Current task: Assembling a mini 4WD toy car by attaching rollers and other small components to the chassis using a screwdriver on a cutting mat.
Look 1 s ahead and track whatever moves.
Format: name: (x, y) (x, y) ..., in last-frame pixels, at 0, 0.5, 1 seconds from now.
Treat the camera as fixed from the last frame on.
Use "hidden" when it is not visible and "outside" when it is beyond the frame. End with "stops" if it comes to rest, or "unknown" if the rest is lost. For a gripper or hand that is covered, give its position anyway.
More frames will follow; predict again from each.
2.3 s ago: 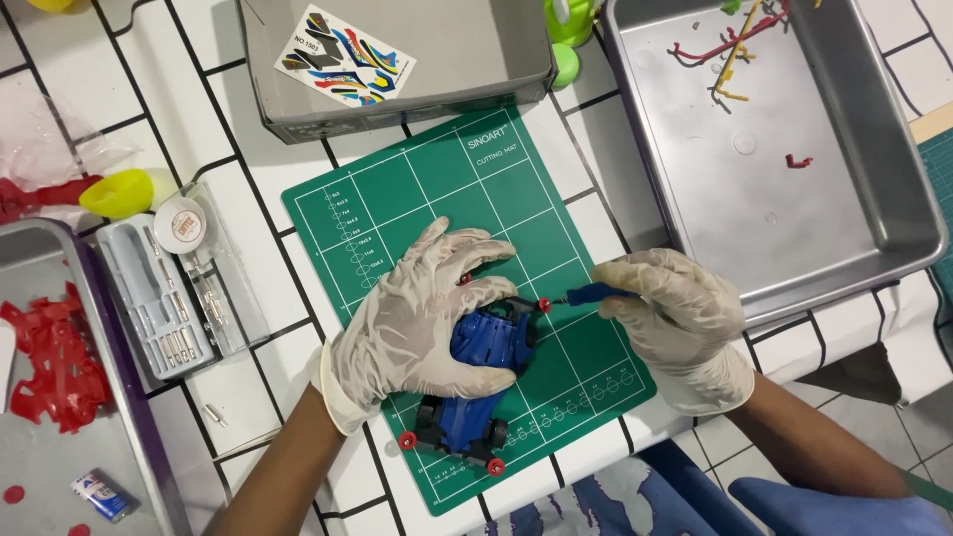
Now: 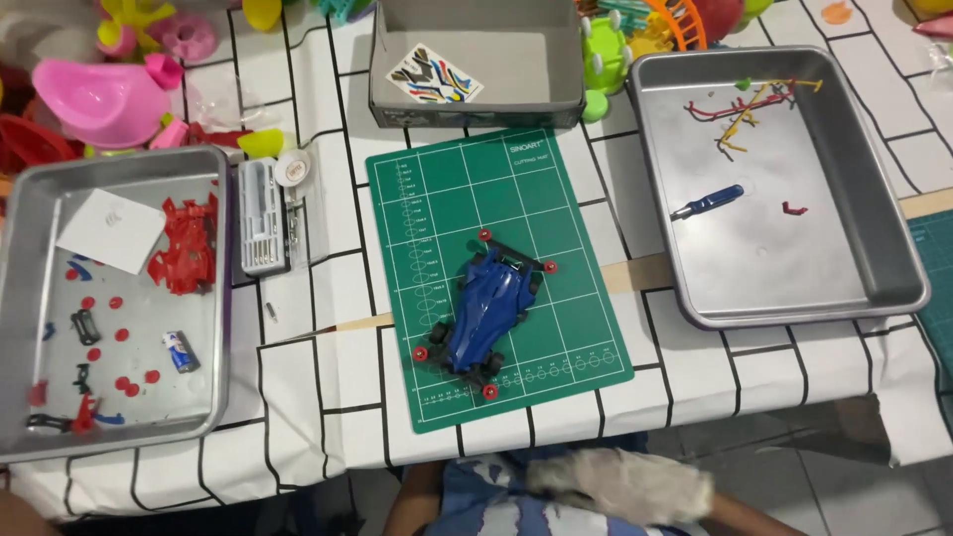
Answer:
blue mini 4WD toy car: (485, 313) (511, 329) (531, 145)

